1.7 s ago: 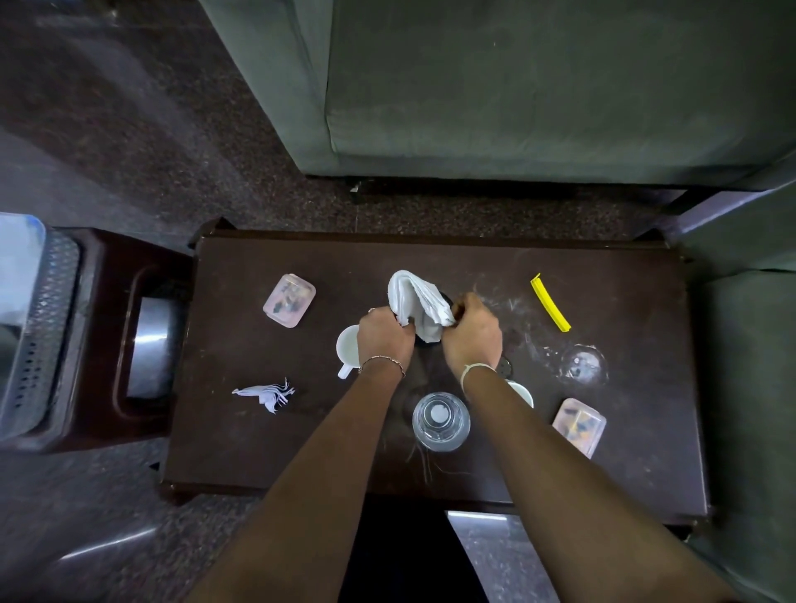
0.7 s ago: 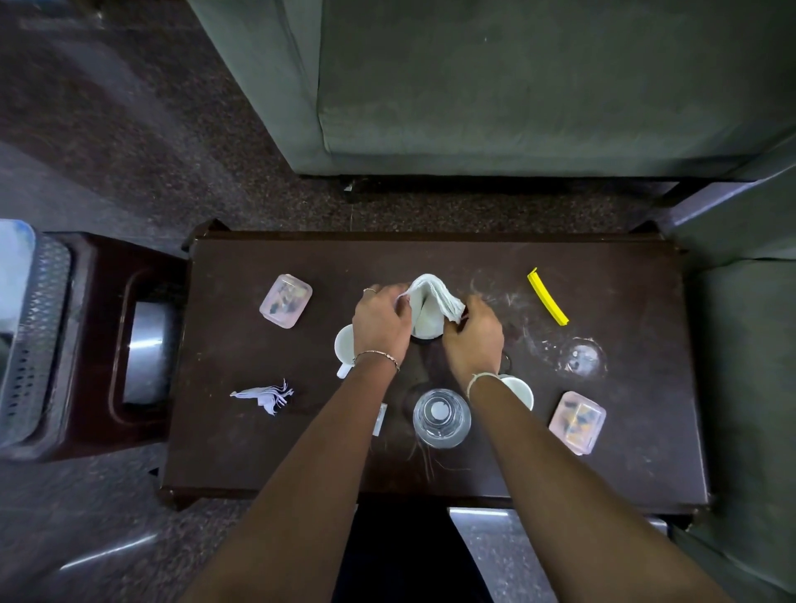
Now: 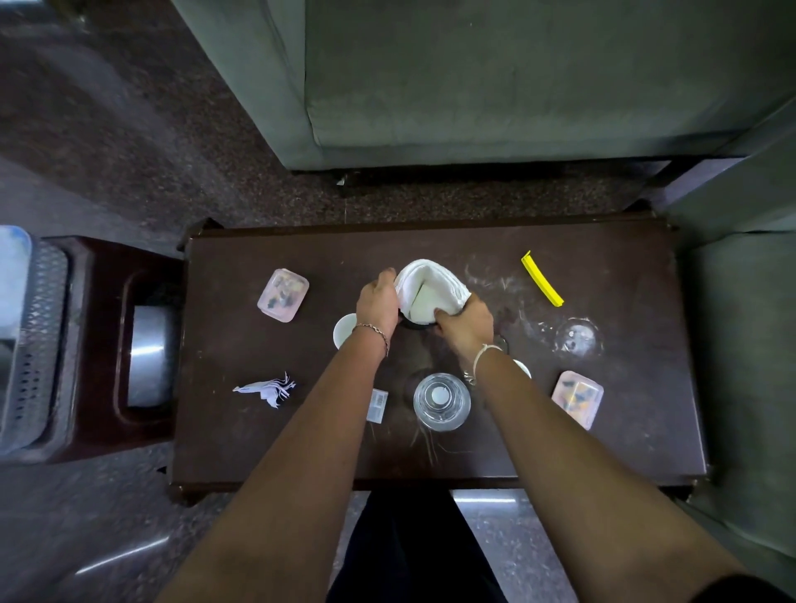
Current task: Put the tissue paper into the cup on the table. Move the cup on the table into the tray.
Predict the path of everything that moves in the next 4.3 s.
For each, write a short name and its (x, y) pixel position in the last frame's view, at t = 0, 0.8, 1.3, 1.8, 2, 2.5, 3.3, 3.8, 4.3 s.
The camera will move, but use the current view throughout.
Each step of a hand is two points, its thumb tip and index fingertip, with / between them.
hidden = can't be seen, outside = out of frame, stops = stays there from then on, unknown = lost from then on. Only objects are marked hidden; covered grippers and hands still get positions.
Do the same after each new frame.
white tissue paper: (429, 291) (661, 243) (697, 227) (679, 232) (682, 230) stops
dark tissue holder cup: (422, 323) hidden hidden hidden hidden (635, 258) stops
clear drinking glass: (442, 402) (442, 402) (442, 402) (442, 402) (442, 402) (442, 402) (441, 401) (442, 396) (445, 347)
left hand: (393, 266)/(408, 284) (605, 259)/(629, 236) (672, 250)/(676, 225) (662, 245)/(662, 230) (659, 257)/(671, 238) (642, 283)/(629, 260) (439, 432)/(420, 371) (449, 417)/(439, 378) (449, 367)/(437, 324)
right hand: (438, 312)/(449, 299) (665, 270)/(667, 251) (704, 249)/(700, 235) (687, 253)/(683, 242) (683, 256)/(684, 243) (681, 298)/(703, 276) (466, 427)/(473, 384) (442, 417)/(447, 369) (438, 367)/(450, 318)

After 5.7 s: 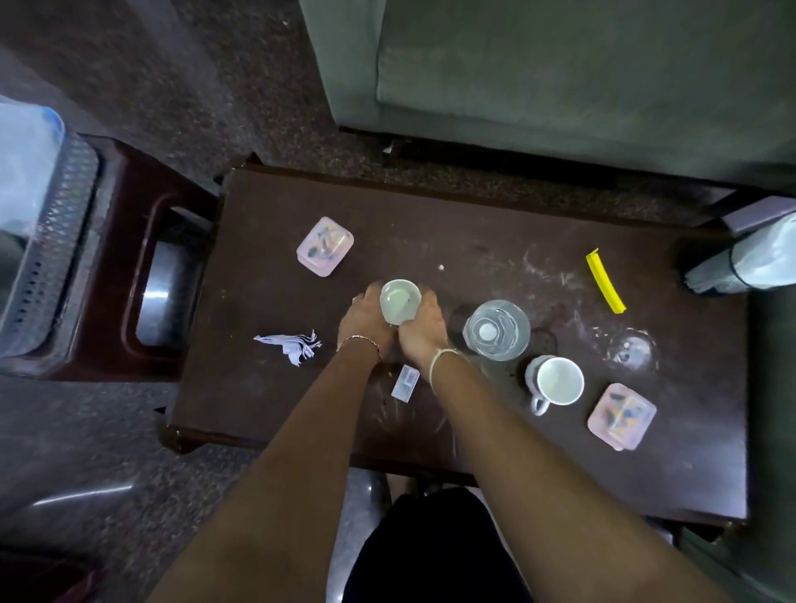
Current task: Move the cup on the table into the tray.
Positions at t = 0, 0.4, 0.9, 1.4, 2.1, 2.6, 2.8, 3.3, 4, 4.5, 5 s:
white mug, greenish inside: (400, 302) (392, 318) (464, 409) (496, 424) (498, 425) (455, 539) outside outside outside outside outside
white mug: (556, 380) (556, 380) (556, 380) (553, 379) (556, 381) (563, 483) (454, 558) outside outside outside outside
left hand: (401, 319)/(387, 290) (400, 346)/(380, 301) (493, 441)/(456, 385) (522, 451)/(482, 405) (526, 453)/(484, 408) (511, 582)/(435, 515) outside/(297, 602) outside outside outside outside
right hand: (403, 319)/(415, 290) (401, 335)/(407, 296) (510, 442)/(524, 419) (528, 414)/(593, 375) (538, 397)/(576, 379) (532, 550)/(602, 508) outside/(473, 598) outside outside outside outside

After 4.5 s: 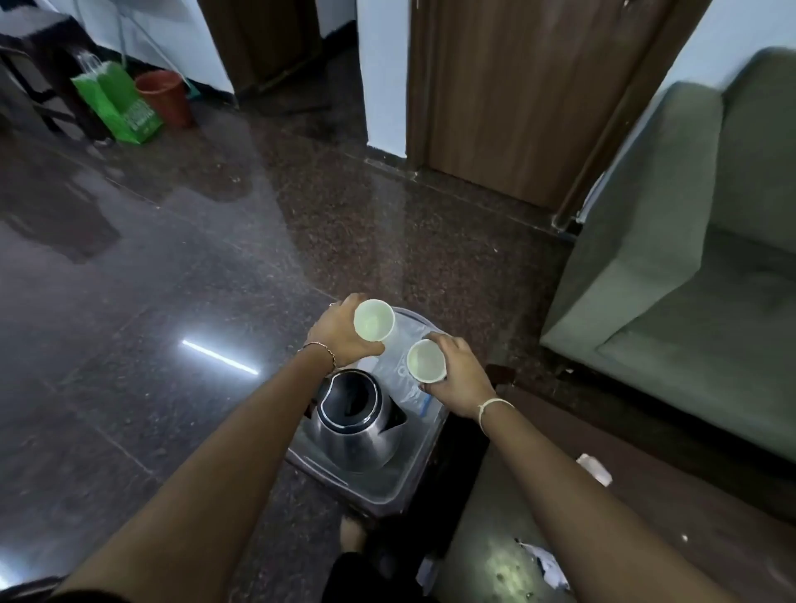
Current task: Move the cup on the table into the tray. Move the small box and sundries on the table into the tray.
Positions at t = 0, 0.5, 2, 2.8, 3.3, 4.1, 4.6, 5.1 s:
white mug, greenish inside: (373, 321) (377, 357) stops
white mug: (427, 361) (407, 377) stops
small pink box: (595, 469) (595, 469) (595, 469) (585, 477) (597, 481) (515, 520) (513, 527) (528, 469)
crumpled white paper strip: (547, 566) (547, 566) (547, 566) (547, 566) (547, 566) (537, 553) (565, 532) (570, 470)
left hand: (383, 348)/(368, 303) (367, 378)/(380, 343) (570, 485)/(566, 462) (554, 487)/(570, 466) (582, 489)/(565, 448) (507, 517)/(504, 516) (503, 524)/(499, 519) (520, 467)/(512, 462)
right hand: (418, 387)/(425, 339) (410, 393)/(408, 358) (630, 538)/(625, 514) (579, 501)/(600, 456) (621, 469)/(591, 480) (551, 570)/(555, 552) (560, 548)/(560, 547) (568, 478)/(566, 473)

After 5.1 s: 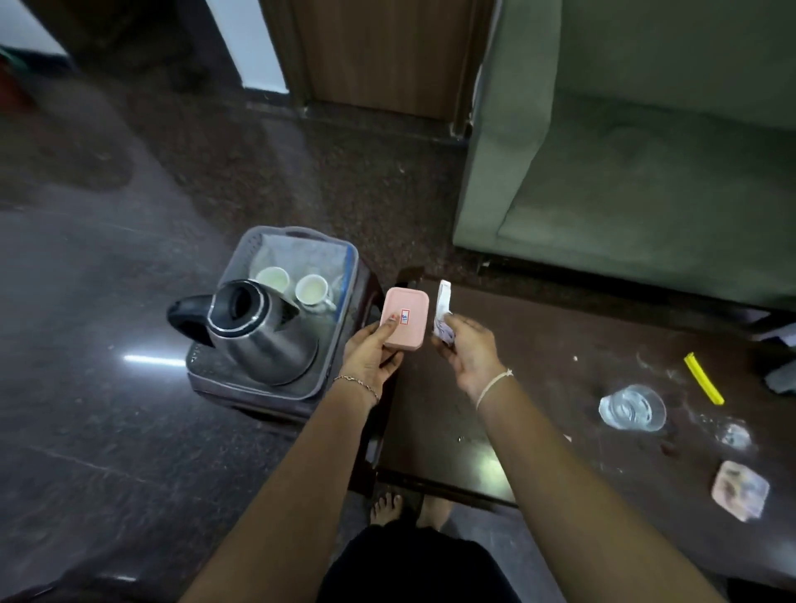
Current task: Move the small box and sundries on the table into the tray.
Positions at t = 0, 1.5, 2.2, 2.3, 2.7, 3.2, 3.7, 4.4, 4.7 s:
small pink box: (404, 317) (273, 252) (276, 260) (281, 261) (278, 265) (278, 262) (269, 256) stops
crumpled white paper strip: (443, 311) (311, 247) (311, 254) (310, 254) (304, 257) (294, 261) stops
left hand: (399, 318)/(395, 319) (257, 247)/(247, 248) (255, 259)/(257, 241) (256, 263)/(269, 246) (260, 267)/(273, 261) (262, 268)/(273, 256) (288, 224)/(302, 217) (552, 386)/(556, 382) (584, 440)/(588, 434)
right hand: (442, 318)/(441, 316) (306, 248)/(303, 253) (306, 253)/(307, 257) (306, 253)/(305, 256) (302, 254)/(306, 255) (306, 252)/(306, 262) (331, 234)/(332, 239) (591, 415)/(591, 418) (642, 485)/(631, 475)

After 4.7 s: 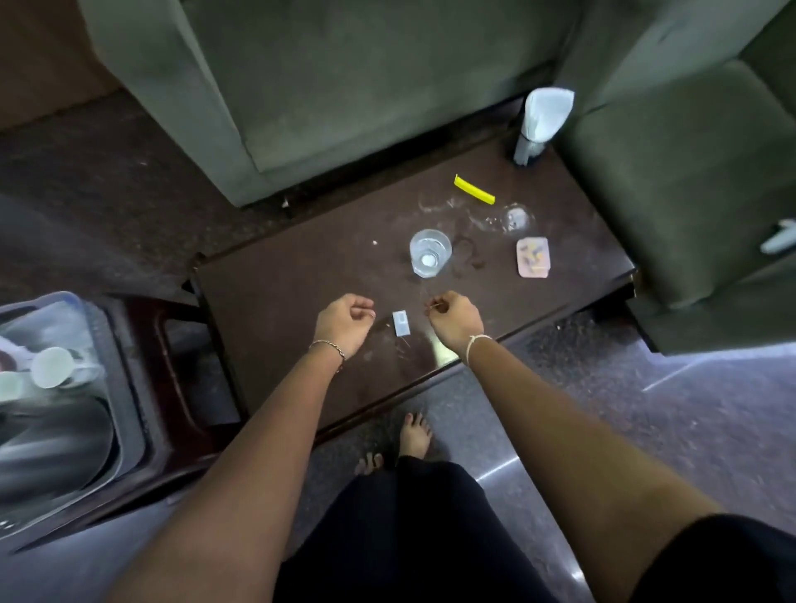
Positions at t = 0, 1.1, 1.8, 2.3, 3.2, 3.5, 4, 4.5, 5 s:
small blue and white matchbox: (400, 323) (401, 317) (459, 260) (503, 245) (493, 227) (452, 220) (248, 331) outside outside
small pink box: (532, 256) (532, 256) (532, 256) (538, 250) (536, 233) (520, 218) (325, 311) (28, 347) outside
left hand: (372, 313)/(374, 306) (379, 331)/(381, 329) (456, 264)/(450, 265) (498, 244)/(502, 245) (490, 225)/(491, 227) (453, 224)/(450, 225) (252, 342)/(243, 347) outside outside
right hand: (434, 314)/(427, 311) (398, 327)/(412, 316) (477, 253)/(457, 274) (530, 263)/(555, 259) (542, 224)/(550, 226) (548, 201)/(516, 212) (330, 293)/(318, 292) (8, 337)/(29, 352) outside

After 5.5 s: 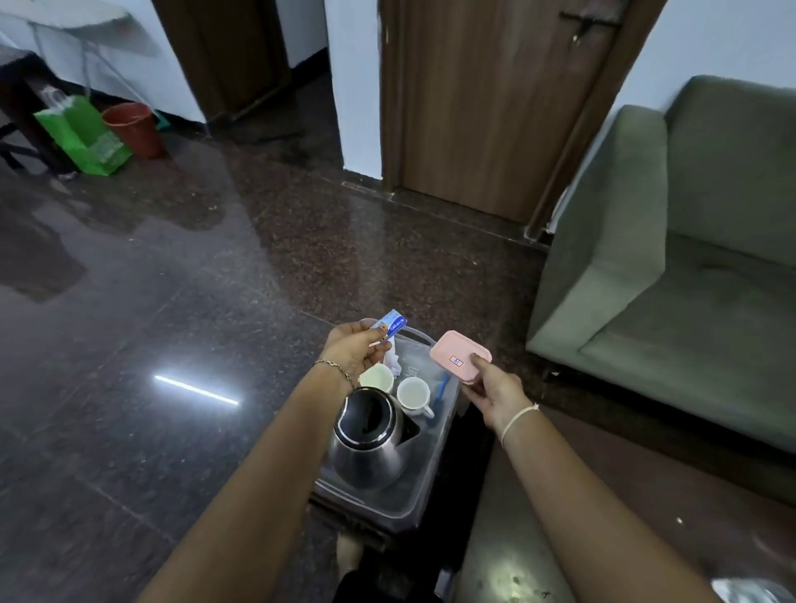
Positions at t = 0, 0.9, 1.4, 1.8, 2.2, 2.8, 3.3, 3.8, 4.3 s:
small blue and white matchbox: (389, 324) (374, 353) (376, 353) (402, 358) (434, 367) (437, 369) (445, 380) (454, 392) (454, 392)
small pink box: (460, 356) (418, 357) (406, 354) (417, 364) stops
left hand: (385, 328)/(381, 326) (365, 357)/(364, 352) (365, 356)/(366, 351) (390, 355)/(391, 350) (427, 357)/(425, 349) (433, 355)/(440, 351) (489, 398)/(493, 393) (597, 522)/(603, 517) outside
right hand: (469, 357)/(472, 362) (433, 367)/(433, 366) (427, 357)/(433, 361) (452, 368)/(446, 355) (469, 374)/(467, 368) (465, 391)/(462, 381) (504, 404)/(500, 393) (651, 561)/(643, 543) outside

